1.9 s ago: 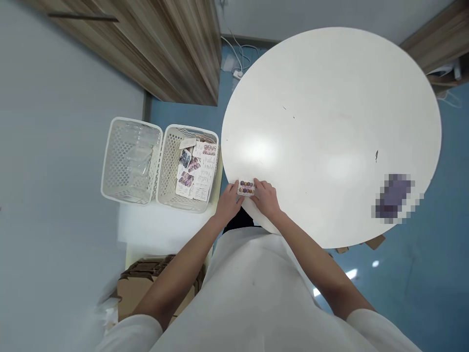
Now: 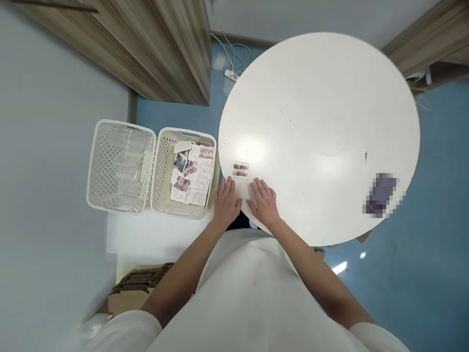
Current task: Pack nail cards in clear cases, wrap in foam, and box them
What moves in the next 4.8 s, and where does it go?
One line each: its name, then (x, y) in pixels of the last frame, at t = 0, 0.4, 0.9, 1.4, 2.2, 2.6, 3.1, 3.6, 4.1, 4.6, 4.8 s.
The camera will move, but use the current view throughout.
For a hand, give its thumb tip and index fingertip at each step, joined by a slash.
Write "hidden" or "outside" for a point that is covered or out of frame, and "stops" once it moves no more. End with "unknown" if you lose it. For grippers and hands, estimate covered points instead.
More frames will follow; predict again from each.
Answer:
clear hinged plastic case: hidden hidden hidden hidden hidden hidden (136, 192) (131, 197) (129, 266) (201, 299) (240, 297)
left hand: (240, 199)/(235, 181) (248, 217)/(242, 199) (262, 258)/(252, 236) (237, 288)/(229, 263) (165, 279)/(162, 258) (112, 217)/(103, 200) (130, 196)/(125, 183) (133, 198)/(134, 192) (118, 270)/(122, 253) (192, 311)/(190, 289) (230, 310)/(228, 284)
right hand: (250, 201)/(251, 185) (272, 224)/(267, 205) (284, 255)/(271, 242) unknown

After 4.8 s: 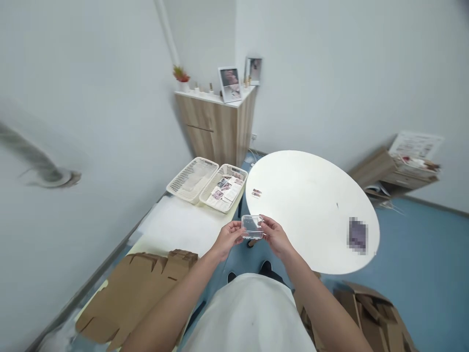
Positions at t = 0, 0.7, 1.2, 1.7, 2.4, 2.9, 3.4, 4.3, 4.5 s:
clear hinged plastic case: (252, 227) (312, 228) (323, 223) (330, 229) (333, 231) (336, 229) (329, 227) (309, 234) (308, 234)
left hand: (246, 228)/(244, 226) (312, 220)/(306, 214) (322, 219)/(314, 215) (330, 219)/(325, 219) (335, 244)/(332, 220) (339, 242)/(332, 218) (326, 228)/(318, 220) (307, 240)/(299, 234) (302, 241)/(297, 236)
right hand: (262, 223)/(260, 217) (322, 224)/(318, 221) (336, 230)/(337, 229) (339, 247)/(340, 230) (343, 247)/(344, 232) (345, 244)/(347, 231) (343, 232)/(340, 225) (320, 244)/(315, 238) (317, 245)/(313, 238)

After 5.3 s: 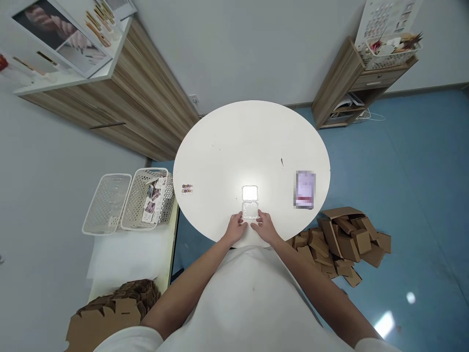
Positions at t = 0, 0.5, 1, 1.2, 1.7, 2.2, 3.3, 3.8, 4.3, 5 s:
white card of press-on nails: (187, 188) (187, 188) (187, 188) (187, 188) (188, 191) (196, 194) (250, 210) (251, 210) (231, 216) (180, 241)
clear hinged plastic case: (250, 203) (251, 204) (250, 202) (250, 202) (250, 202) (250, 202) (250, 202) (250, 203) (230, 209) (181, 230)
left hand: (246, 224)/(246, 215) (247, 226)/(243, 212) (201, 214)/(200, 203) (184, 202)/(181, 190) (188, 199)/(186, 186) (195, 203)/(194, 188) (246, 221)/(247, 204) (248, 220)/(242, 204) (227, 215)/(223, 212) (170, 237)/(178, 231)
right hand: (252, 223)/(257, 210) (252, 226)/(258, 210) (227, 212)/(233, 198) (203, 202)/(207, 190) (195, 196)/(197, 185) (203, 202)/(203, 186) (257, 219)/(256, 204) (257, 219)/(259, 201) (239, 219)/(240, 204) (186, 226)/(191, 216)

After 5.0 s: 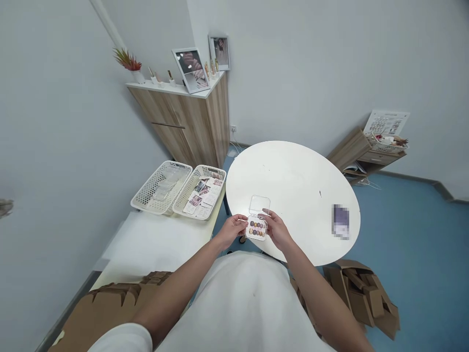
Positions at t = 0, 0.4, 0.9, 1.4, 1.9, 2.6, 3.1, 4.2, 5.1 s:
white card of press-on nails: (256, 228) (252, 226) (264, 216) (276, 203) (274, 203) (248, 203) (235, 192) stops
clear hinged plastic case: (257, 219) (253, 218) (264, 216) (276, 202) (274, 202) (248, 203) (235, 192) stops
left hand: (249, 222)/(248, 221) (244, 221)/(245, 218) (256, 211)/(255, 210) (273, 206)/(271, 204) (273, 207)/(269, 204) (249, 209)/(241, 202) (235, 199)/(228, 191) (238, 219)/(232, 211) (202, 261)/(198, 254)
right hand: (265, 215)/(263, 211) (262, 215)/(260, 211) (276, 211)/(272, 207) (282, 206)/(281, 197) (280, 205)/(278, 200) (252, 208)/(255, 202) (236, 198)/(243, 191) (251, 218)/(256, 208) (222, 250)/(219, 243)

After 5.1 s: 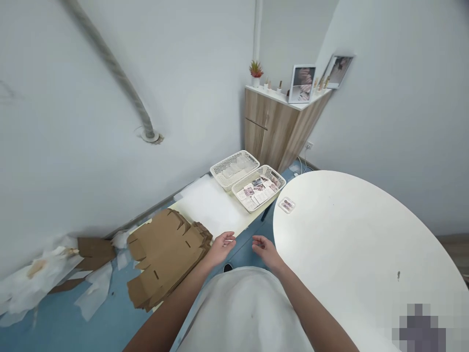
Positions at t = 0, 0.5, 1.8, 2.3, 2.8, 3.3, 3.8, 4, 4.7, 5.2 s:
white foam sheet: (209, 207) (209, 207) (206, 202) (208, 202) (210, 202) (211, 202) (207, 202) (214, 206) (278, 250) (325, 259)
left hand: (237, 241)/(236, 235) (220, 235)/(221, 230) (219, 209)/(220, 212) (216, 210)/(218, 215) (218, 208)/(220, 213) (214, 211)/(215, 217) (213, 211)/(215, 212) (207, 221)/(208, 219) (265, 236)/(258, 219) (302, 248)/(302, 237)
right hand: (254, 246)/(253, 238) (234, 245)/(235, 240) (222, 222)/(218, 214) (221, 211)/(220, 205) (221, 207)/(221, 204) (224, 204)/(225, 200) (220, 205)/(221, 198) (223, 201)/(221, 199) (303, 248)/(307, 238) (344, 275)/(352, 265)

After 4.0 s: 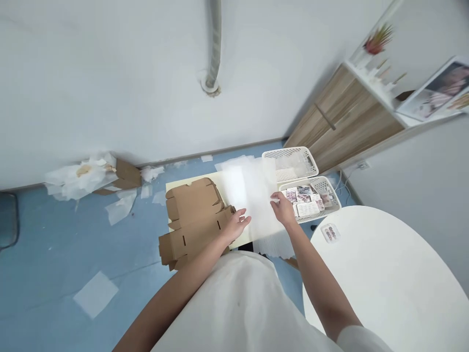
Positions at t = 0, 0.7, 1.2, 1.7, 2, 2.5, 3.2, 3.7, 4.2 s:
white card of press-on nails: (330, 234) (330, 234) (330, 234) (330, 234) (330, 234) (330, 234) (331, 237) (350, 305) (350, 319)
clear hinged plastic case: (330, 234) (330, 234) (330, 234) (330, 234) (330, 234) (330, 234) (332, 236) (350, 305) (350, 319)
white foam sheet: (262, 203) (320, 288) (359, 316) (365, 307) (366, 309) (366, 314) stops
left hand: (251, 217)/(248, 210) (302, 259)/(299, 235) (332, 287)/(335, 275) (336, 292)/(340, 280) (336, 298)/(340, 289) (334, 278)/(339, 262) (330, 235)/(324, 230) (341, 299)/(341, 292) (332, 314)/(341, 304)
right hand: (273, 203)/(271, 198) (356, 308)/(361, 296) (370, 340)/(382, 334) (351, 327)/(359, 317) (353, 327)/(360, 318) (356, 313)/(362, 304) (334, 252)/(333, 243) (349, 329)/(351, 312) (340, 340)/(348, 325)

